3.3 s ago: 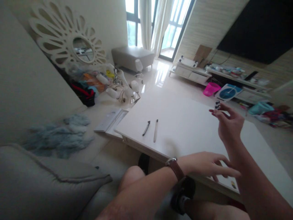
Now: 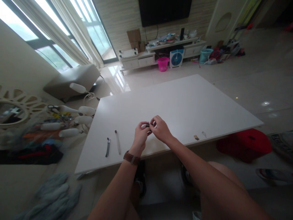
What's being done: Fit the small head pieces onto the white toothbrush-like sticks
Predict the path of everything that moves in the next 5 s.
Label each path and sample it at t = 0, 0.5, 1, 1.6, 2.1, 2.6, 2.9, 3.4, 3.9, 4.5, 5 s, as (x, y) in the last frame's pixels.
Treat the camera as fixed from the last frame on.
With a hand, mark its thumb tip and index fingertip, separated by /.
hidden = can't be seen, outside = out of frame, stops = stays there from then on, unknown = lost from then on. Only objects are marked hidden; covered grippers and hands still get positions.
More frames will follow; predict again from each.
pair of small black razor heads: (148, 127) (148, 128) (148, 129) (148, 129) (147, 129) (147, 129) (147, 129) (147, 128) (147, 129) (98, 140) (98, 146)
left hand: (153, 127)/(148, 124) (151, 127)/(148, 124) (150, 124)/(148, 124) (150, 124)/(147, 122) (147, 125)/(147, 122) (147, 125)/(147, 122) (150, 125)/(147, 122) (145, 124)/(146, 122) (146, 123)/(146, 122) (108, 137)/(100, 137) (105, 147)/(96, 146)
right hand: (151, 125)/(151, 125) (151, 125)/(151, 125) (151, 126)/(150, 125) (153, 126)/(150, 125) (152, 126)/(149, 125) (151, 125)/(149, 124) (151, 125)/(149, 124) (152, 126)/(148, 125) (151, 122)/(149, 123) (147, 126)/(146, 127) (146, 126)/(145, 128)

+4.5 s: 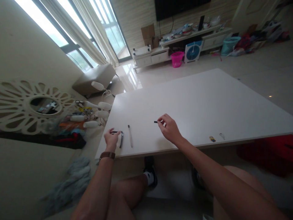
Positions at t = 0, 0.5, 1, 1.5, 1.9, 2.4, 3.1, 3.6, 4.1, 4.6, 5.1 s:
white toothbrush with dark bristles: (130, 136) (130, 136) (134, 133) (151, 122) (147, 116) (144, 119) (146, 115) (148, 114) stops
pair of small black razor heads: (114, 132) (114, 137) (113, 142) stops
left hand: (122, 131)/(115, 129) (119, 139)/(112, 138) (137, 136)/(135, 136) (157, 122)/(156, 123) (156, 120)/(155, 121) (157, 120)/(155, 123) (159, 118)/(158, 122) stops
right hand: (159, 122)/(158, 124) (158, 122)/(157, 124) (156, 124)/(155, 126) (157, 117)/(158, 118) (159, 118)/(161, 118) (157, 121)/(158, 122) (159, 119)/(162, 120) stops

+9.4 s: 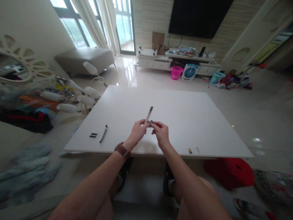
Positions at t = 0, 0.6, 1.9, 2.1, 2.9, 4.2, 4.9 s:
white toothbrush with dark bristles: (148, 117) (148, 117) (148, 117) (148, 117) (149, 118) (159, 119) (159, 120)
right hand: (151, 123)/(150, 122) (151, 124)/(151, 123) (151, 124)/(151, 124) (151, 124)/(151, 124) (151, 124)/(151, 125) (159, 119)/(157, 122) (158, 122)/(157, 125)

